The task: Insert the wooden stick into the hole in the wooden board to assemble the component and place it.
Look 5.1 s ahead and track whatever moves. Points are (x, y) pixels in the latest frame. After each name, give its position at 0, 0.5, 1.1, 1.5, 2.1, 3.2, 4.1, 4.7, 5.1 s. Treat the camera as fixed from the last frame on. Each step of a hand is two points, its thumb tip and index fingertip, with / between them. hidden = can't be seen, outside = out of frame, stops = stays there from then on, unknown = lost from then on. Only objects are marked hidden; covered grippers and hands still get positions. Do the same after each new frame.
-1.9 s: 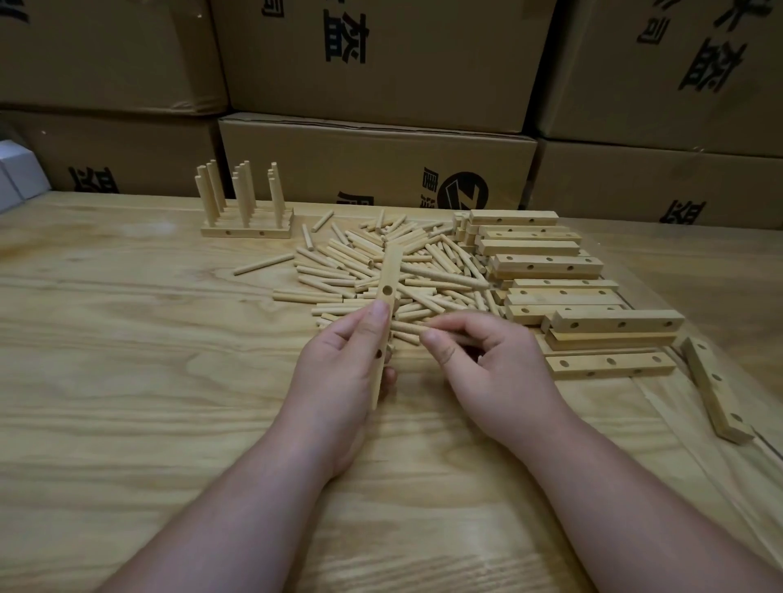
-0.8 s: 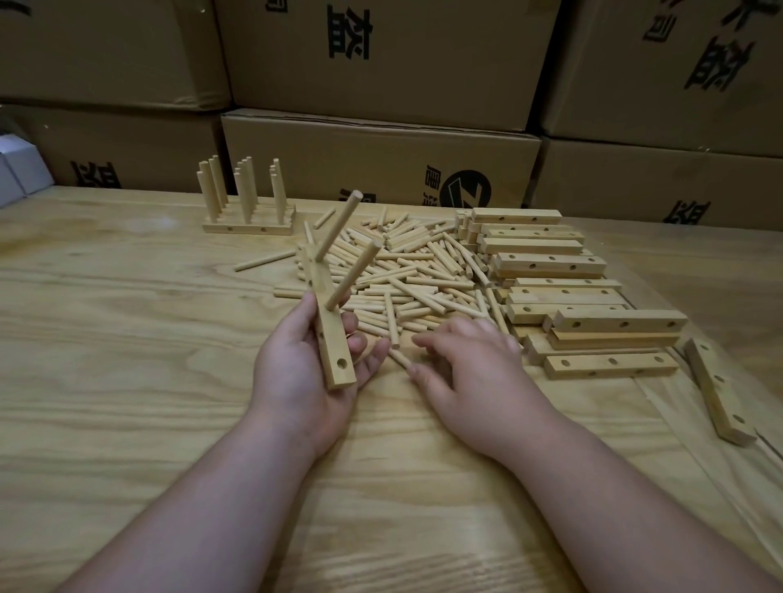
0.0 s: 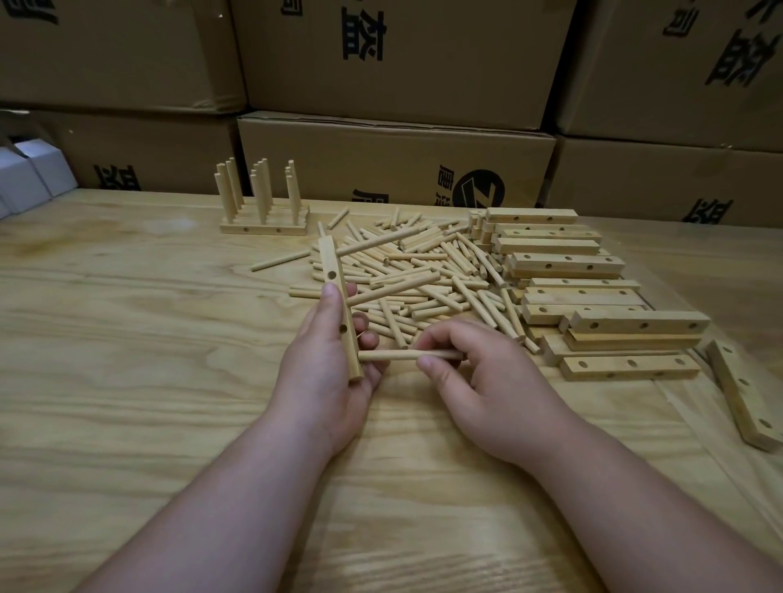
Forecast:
wooden board with holes and pegs: (341, 308) (349, 310) (354, 299) (344, 305) (366, 288) (259, 231) stops
wooden board with holes: (744, 394) (744, 394) (744, 394) (744, 394) hidden hidden hidden hidden (760, 363)
thin wooden stick: (393, 289) (401, 290) (412, 298) (396, 266) (418, 248) (255, 200) stops
thin wooden stick: (411, 355) (407, 360) (408, 363) (430, 320) (458, 301) (294, 201) stops
thin wooden stick: hidden hidden (277, 359) (277, 359) hidden hidden (377, 357) (397, 365) (409, 383)
left hand: (332, 280)/(363, 281) (334, 281)/(374, 284) (335, 282)/(372, 282) (330, 282)/(358, 276) (233, 341)/(187, 322) (385, 344)/(395, 322) (361, 374)/(394, 334) (387, 368)/(412, 355) (402, 393)/(425, 377)
right hand: (420, 360)/(414, 351) (413, 359)/(398, 354) (412, 360)/(399, 349) (395, 363)/(387, 364) (420, 348)/(417, 348) (298, 227)/(307, 233) (339, 223)/(333, 234) (642, 329)/(633, 316) (732, 378)/(751, 363)

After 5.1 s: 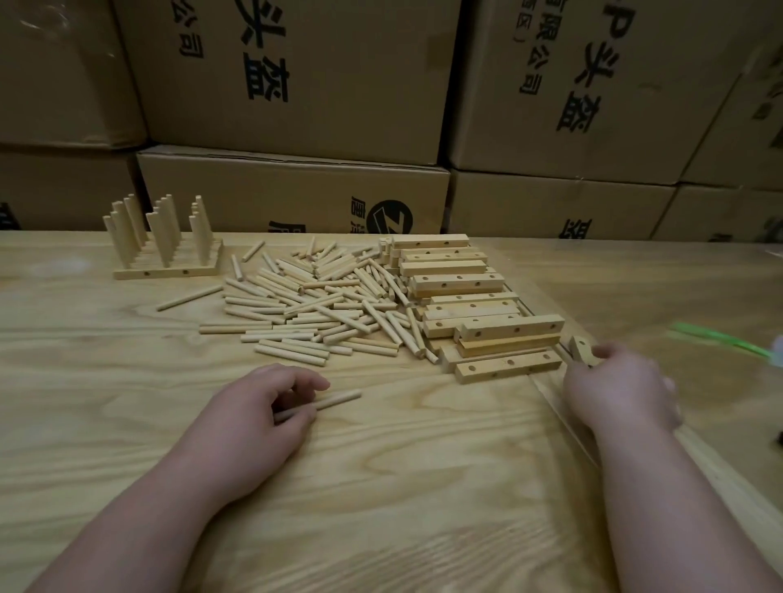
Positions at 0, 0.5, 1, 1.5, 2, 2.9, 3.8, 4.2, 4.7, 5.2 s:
wooden board with holes: (585, 352) (575, 285) (264, 369) (251, 394) (276, 334) (257, 404) (260, 430) (265, 436) (270, 442) (277, 445)
thin wooden stick: (318, 405) (320, 401) (292, 409) (334, 393) (310, 410) (330, 368) (349, 365) (347, 369) stops
left hand: (313, 415)/(331, 397) (316, 390)/(329, 371) (233, 330)/(268, 335) (251, 337)/(273, 317) (289, 364)/(341, 361) (248, 330)/(286, 341) (293, 338)/(307, 374) (302, 340)/(312, 369) (307, 347)/(315, 368) (309, 349)/(318, 374)
right hand: (579, 365)/(593, 351) (578, 313)/(584, 289) (336, 395)/(316, 363) (350, 390)/(338, 388) (336, 401)/(318, 406) (348, 381)/(337, 372) (352, 372)/(346, 360) (356, 370)/(345, 361) (357, 369)/(346, 367) (355, 364)/(344, 371)

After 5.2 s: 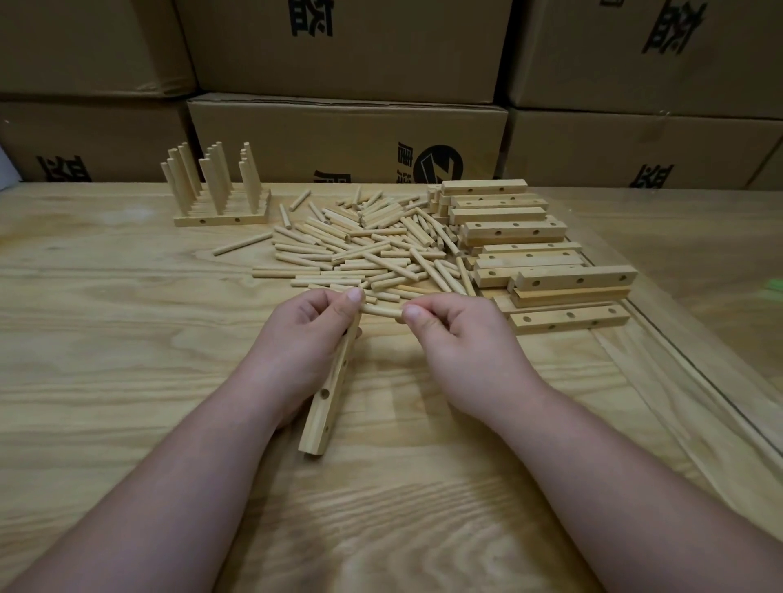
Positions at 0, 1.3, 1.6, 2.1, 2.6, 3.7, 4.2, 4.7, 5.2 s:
wooden board with holes: (333, 373) (328, 302) (324, 300) (328, 300) (335, 298) (341, 302) (342, 305) (338, 303) (346, 303)
thin wooden stick: (401, 314) (384, 234) (376, 231) (371, 229) (387, 238) (403, 253) (405, 255) (402, 253) (407, 248)
thin wooden stick: hidden (415, 308) (419, 320) (399, 292) (389, 301) (396, 302) (399, 306) (394, 306) (400, 306)
left hand: (360, 287)/(368, 315) (316, 268)/(356, 298) (309, 268)/(351, 295) (318, 271)/(352, 291) (331, 274)/(349, 294) (346, 280)/(368, 295) (352, 283)/(371, 293) (336, 272)/(360, 293) (346, 277)/(372, 294)
right hand: (406, 307)/(394, 313) (426, 323)/(418, 298) (438, 314)/(434, 315) (423, 301)/(415, 298) (413, 308)/(407, 301) (416, 304)/(407, 296) (417, 308)/(407, 301) (401, 312)/(391, 297) (398, 305)/(398, 289)

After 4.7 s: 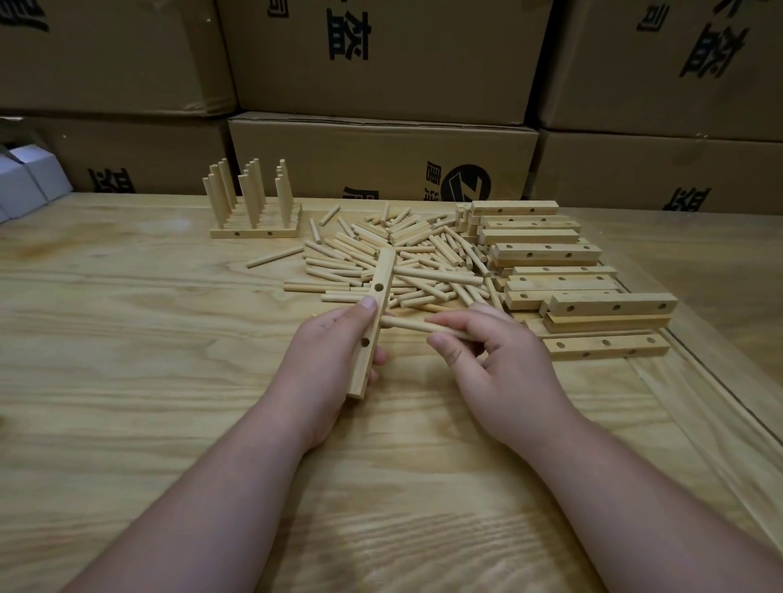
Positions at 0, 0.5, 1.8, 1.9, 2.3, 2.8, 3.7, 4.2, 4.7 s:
wooden board with holes: (372, 323) (380, 323) (341, 310) (342, 311) (337, 294) (329, 289) (344, 301) (343, 302) (347, 294)
thin wooden stick: (438, 275) (443, 271) (372, 236) (377, 236) (361, 210) (373, 214) (399, 237) (393, 242) (394, 243)
thin wooden stick: (427, 328) (434, 328) (386, 275) (390, 277) (382, 261) (388, 274) (403, 296) stops
thin wooden stick: hidden hidden (426, 345) (433, 348) (414, 326) (399, 347) (400, 355) (400, 359) (406, 359)
left hand: (372, 292)/(393, 313) (382, 297)/(407, 315) (328, 285)/(368, 299) (333, 283)/(373, 300) (322, 275)/(358, 287) (315, 269)/(354, 266) (324, 279)/(367, 300) (321, 285)/(359, 308) (335, 284)/(356, 318)
right hand: (434, 334)/(425, 318) (432, 327)/(433, 312) (421, 366)/(414, 350) (433, 358)/(434, 344) (433, 336)/(427, 328) (417, 355)/(411, 346) (410, 356)/(403, 347) stops

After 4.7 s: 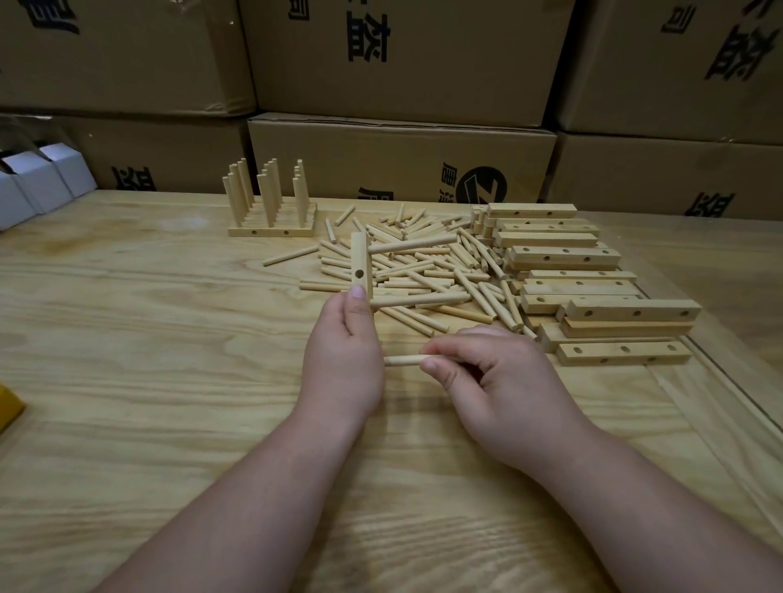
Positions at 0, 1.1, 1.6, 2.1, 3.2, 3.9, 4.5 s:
wooden board with holes: (365, 293) (371, 303) (373, 301) (299, 279) (262, 235) stops
thin wooden stick: (412, 243) (409, 235) (331, 229) (247, 229) (228, 205) stops
thin wooden stick: (420, 300) (426, 287) (386, 246) (303, 228) (264, 205) stops
thin wooden stick: (423, 359) (440, 343) (442, 265) (356, 232) (298, 205) stops
left hand: (352, 283)/(372, 318) (362, 286)/(385, 304) (375, 290)/(387, 288) (307, 273)/(311, 265) (278, 288)/(281, 277) (298, 282)/(296, 282) (312, 279)/(311, 281)
right hand: (426, 359)/(420, 351) (443, 343)/(451, 303) (442, 336)/(444, 310) (351, 283)/(355, 272) (300, 235)/(308, 240) (315, 220)/(317, 220) (600, 267)/(586, 259)

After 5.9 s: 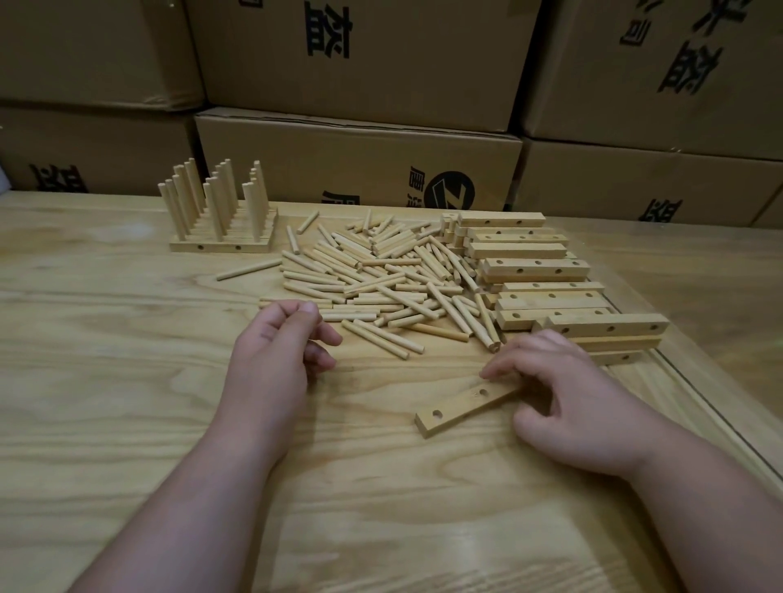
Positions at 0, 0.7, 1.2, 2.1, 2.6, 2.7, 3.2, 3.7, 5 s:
wooden board with holes: (483, 397) (347, 310) (338, 355) (314, 368) (315, 374) (315, 374) (318, 380) (316, 381) (314, 402)
thin wooden stick: (389, 336) (389, 336) (389, 336) (397, 346) (405, 341) (406, 337) (374, 325) (387, 332) (392, 342)
left hand: (306, 303)/(318, 317) (321, 298)/(317, 287) (318, 301)/(304, 286) (294, 295)/(312, 286) (308, 297)/(329, 309) (309, 298)/(328, 308) (323, 302)/(332, 302) (333, 307)/(338, 307) (352, 317)/(355, 319)
right hand: (516, 412)/(477, 384) (377, 339)/(371, 318) (396, 349)/(391, 332) (394, 350)/(395, 324) (405, 343)/(407, 324) (408, 335)/(409, 324) (385, 337)/(384, 332) (384, 339)/(380, 325) (380, 343)/(378, 329)

